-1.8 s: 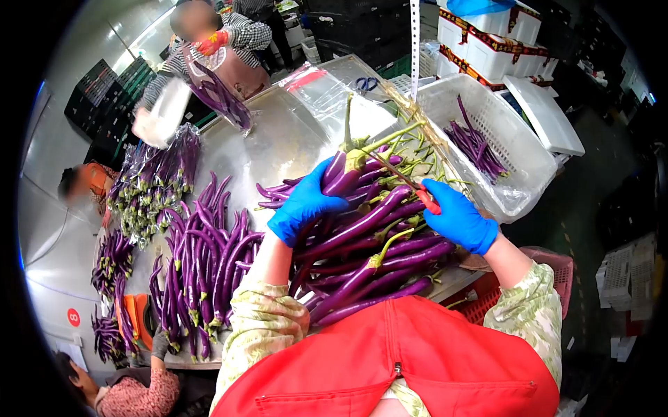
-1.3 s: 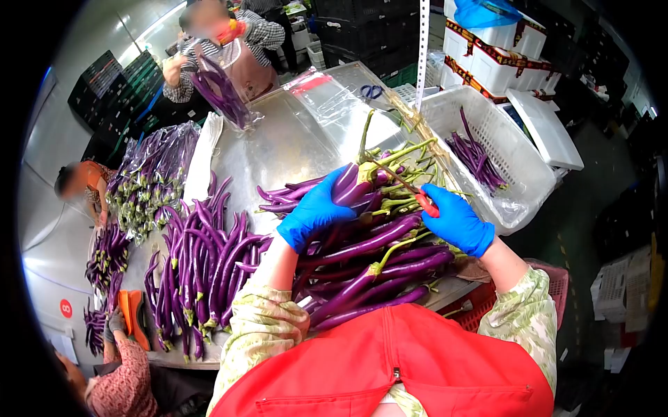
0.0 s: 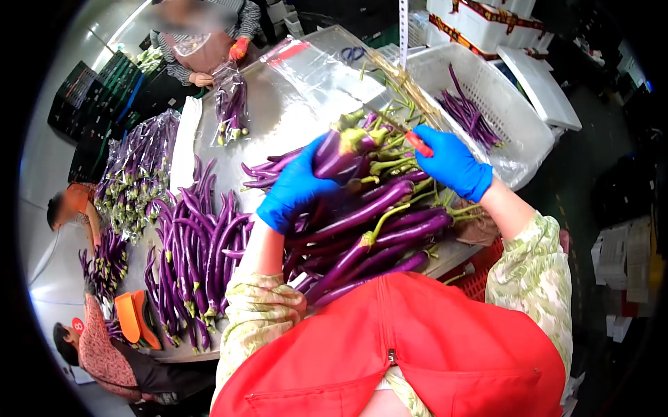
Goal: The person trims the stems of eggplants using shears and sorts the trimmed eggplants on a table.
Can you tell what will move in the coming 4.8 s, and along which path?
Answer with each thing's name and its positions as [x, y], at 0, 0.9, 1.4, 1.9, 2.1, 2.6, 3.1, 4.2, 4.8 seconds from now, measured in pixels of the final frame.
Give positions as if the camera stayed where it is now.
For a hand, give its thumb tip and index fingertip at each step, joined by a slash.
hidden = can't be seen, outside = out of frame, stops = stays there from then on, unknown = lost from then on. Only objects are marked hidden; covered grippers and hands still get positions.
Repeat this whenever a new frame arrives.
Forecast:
red-handled shears: [409, 137] [477, 236] [335, 226] [328, 216] [329, 212] [499, 202] [494, 213] [477, 210] [472, 195]
bunch of purple eggplants: [334, 162] [220, 172] [107, 220] [158, 293] [160, 291] hidden hidden hidden hidden
bunch of purple eggplants: hidden hidden hidden hidden hidden hidden [327, 190] [367, 200] [304, 148]
left hand: [342, 184]/[327, 138] [223, 178]/[206, 149] [95, 208]/[76, 207] [139, 297]/[149, 300] [152, 295]/[156, 289] [343, 244]/[336, 199] [336, 206]/[328, 180] [362, 225]/[373, 185] [317, 173]/[311, 123]
right hand: [418, 151]/[415, 137] [478, 267]/[465, 248] [336, 233]/[321, 234] [332, 223]/[323, 229] [337, 228]/[324, 226] [494, 221]/[477, 196] [484, 228]/[473, 210] [467, 222]/[458, 205] [460, 219]/[463, 188]

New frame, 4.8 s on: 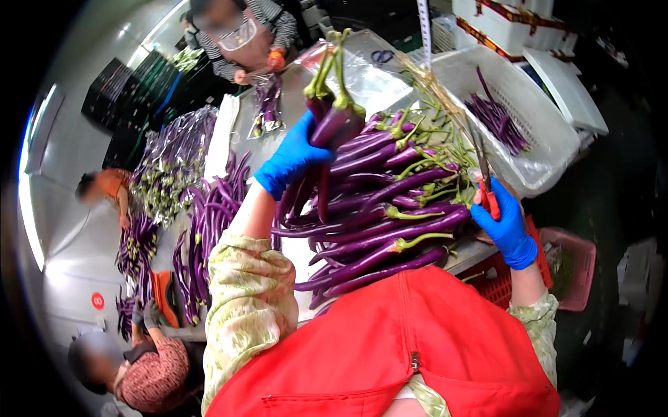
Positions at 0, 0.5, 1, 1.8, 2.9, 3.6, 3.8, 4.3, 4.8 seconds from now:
red-handled shears: [485, 186] [460, 161] [466, 169] [474, 176] [466, 175] [446, 149] [447, 148] [473, 147] [491, 164]
bunch of purple eggplants: [326, 136] [351, 153] [375, 162] [370, 158] [374, 159] [373, 169] [372, 170] [138, 199] hidden
left hand: [336, 157]/[333, 115] [356, 177]/[358, 129] [379, 192]/[397, 143] [368, 181]/[381, 141] [367, 183]/[385, 147] [361, 196]/[393, 169] [360, 192]/[389, 164] [120, 210]/[121, 204] [153, 252]/[155, 245]
right hand: [473, 209]/[477, 179] [468, 179]/[461, 149] [476, 191]/[465, 163] [483, 193]/[476, 173] [475, 192]/[468, 175] [452, 160]/[448, 143] [456, 160]/[450, 139] [465, 158]/[465, 140] [480, 179]/[483, 161]

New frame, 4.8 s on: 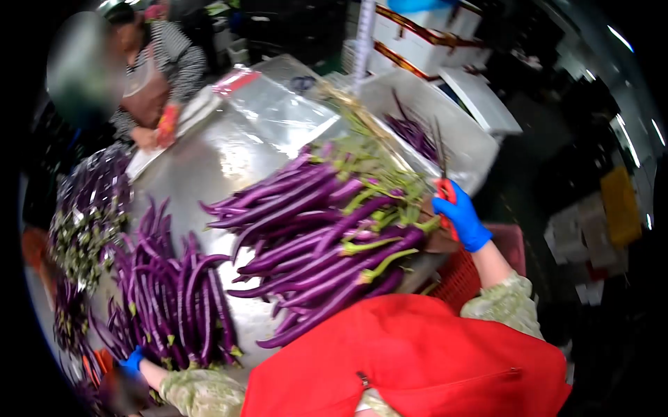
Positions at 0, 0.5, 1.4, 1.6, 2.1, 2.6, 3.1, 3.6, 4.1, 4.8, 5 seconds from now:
red-handled shears: [444, 186] [473, 213] [424, 224] [407, 206] [382, 200] [380, 201] [387, 182] [372, 188] [367, 158] [480, 198] [482, 218]
bunch of purple eggplants: hidden hidden [303, 209] [306, 206] [294, 212] [296, 217] [309, 226] [304, 237] [108, 310] hidden hidden
left hand: [93, 335]/[92, 325] [363, 306]/[361, 260] [324, 215]/[308, 192] [328, 213]/[312, 191] [313, 213]/[303, 200] [316, 218]/[307, 207] [325, 228]/[309, 211] [323, 243]/[311, 233] [80, 307]/[78, 295] [281, 293]/[265, 261] [383, 287]/[394, 253]
right hand: [436, 200]/[434, 183] [462, 228]/[461, 214] [427, 242]/[424, 214] [413, 222]/[409, 197] [389, 214]/[385, 193] [388, 208]/[385, 195] [395, 194]/[387, 175] [383, 197]/[368, 181] [370, 181]/[360, 165] [465, 213]/[465, 193] [469, 231]/[469, 215]

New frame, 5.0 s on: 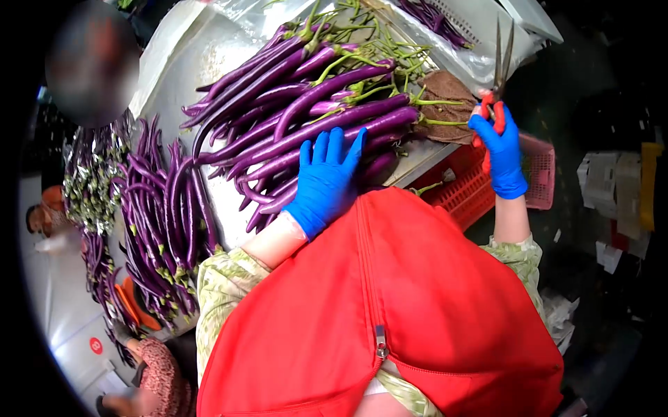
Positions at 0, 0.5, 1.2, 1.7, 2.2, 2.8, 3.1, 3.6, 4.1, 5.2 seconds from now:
red-handled shears: [496, 101] [476, 125] [407, 107] [312, 75] [363, 54] [344, 65] [352, 77] [352, 72] [355, 78] [487, 113]
bunch of purple eggplants: [339, 141] [340, 161] [230, 134] [261, 154] [252, 166] [266, 178] [268, 190] [266, 205] [275, 213] hidden
left hand: [354, 176]/[361, 131] [339, 175]/[368, 152] [212, 191]/[232, 117] [236, 196]/[260, 139] [222, 213]/[250, 155] [241, 227]/[268, 171] [242, 236]/[266, 177] [236, 265]/[262, 191] [249, 262]/[261, 192] [124, 241]/[125, 232]
right hand: [475, 115]/[477, 94] [460, 137]/[461, 120] [412, 136]/[394, 101] [318, 105]/[308, 77] [372, 80]/[354, 65] [360, 90]/[339, 78] [371, 91]/[359, 82] [375, 97]/[346, 77] [372, 92]/[355, 80] [470, 125]/[472, 116]

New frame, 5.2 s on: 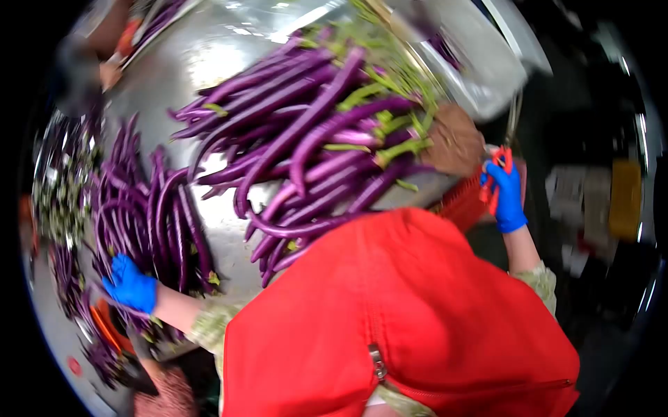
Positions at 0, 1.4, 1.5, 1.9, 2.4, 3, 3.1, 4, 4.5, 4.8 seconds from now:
red-handled shears: [504, 156] [513, 153] [499, 139] [437, 97] [432, 99] [458, 108] [448, 104] [441, 82] [426, 70] [398, 77]
bunch of purple eggplants: hidden [308, 95] [308, 89] [318, 89] [273, 65] [283, 95] [293, 97] [307, 96] [330, 111] [259, 151]
left hand: [105, 271]/[104, 258] [313, 122]/[295, 66] [316, 121]/[298, 60] [343, 100]/[313, 63] [302, 55]/[279, 35] [301, 96]/[291, 63] [308, 100]/[298, 65] [331, 100]/[317, 72] [358, 125]/[342, 87] [288, 165]/[276, 122]
right hand: [489, 166]/[488, 156] [494, 159]/[496, 141] [478, 146]/[481, 128] [420, 114]/[420, 98] [431, 126]/[422, 95] [468, 141]/[440, 112] [460, 140]/[431, 109] [444, 103]/[435, 78] [448, 94]/[425, 60] [408, 92]/[393, 66]

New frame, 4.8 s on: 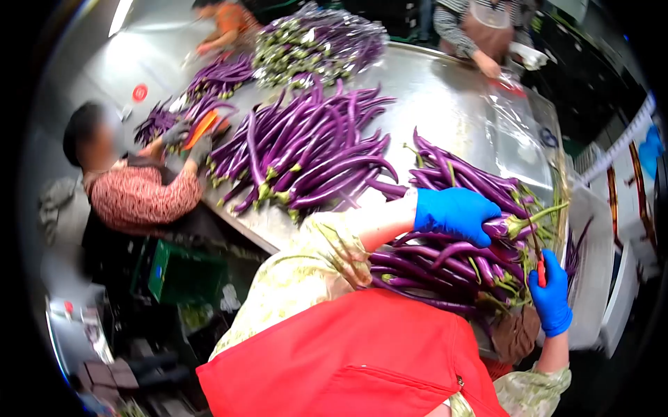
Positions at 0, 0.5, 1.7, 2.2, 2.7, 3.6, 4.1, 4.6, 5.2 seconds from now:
red-handled shears: [540, 261] [565, 264] [540, 311] [560, 306] [575, 319] [548, 359] [501, 340] [533, 340] [587, 281]
bunch of purple eggplants: hidden hidden [512, 266] [528, 270] [534, 269] [521, 273] [505, 313] [503, 315] [517, 267]
left hand: [481, 240]/[490, 220] [261, 123]/[252, 124] [504, 277]/[525, 256] [524, 291]/[541, 267] [531, 289]/[553, 256] [524, 297]/[530, 282] [506, 327]/[515, 308] [505, 333]/[522, 316] [525, 280]/[536, 257]
right hand: [536, 271]/[543, 253] [561, 260]/[569, 248] [534, 309]/[534, 302] [551, 306]/[554, 291] [556, 323]/[570, 302] [538, 358]/[543, 350] [498, 334]/[501, 329] [523, 342]/[531, 325] [564, 274]/[575, 266]

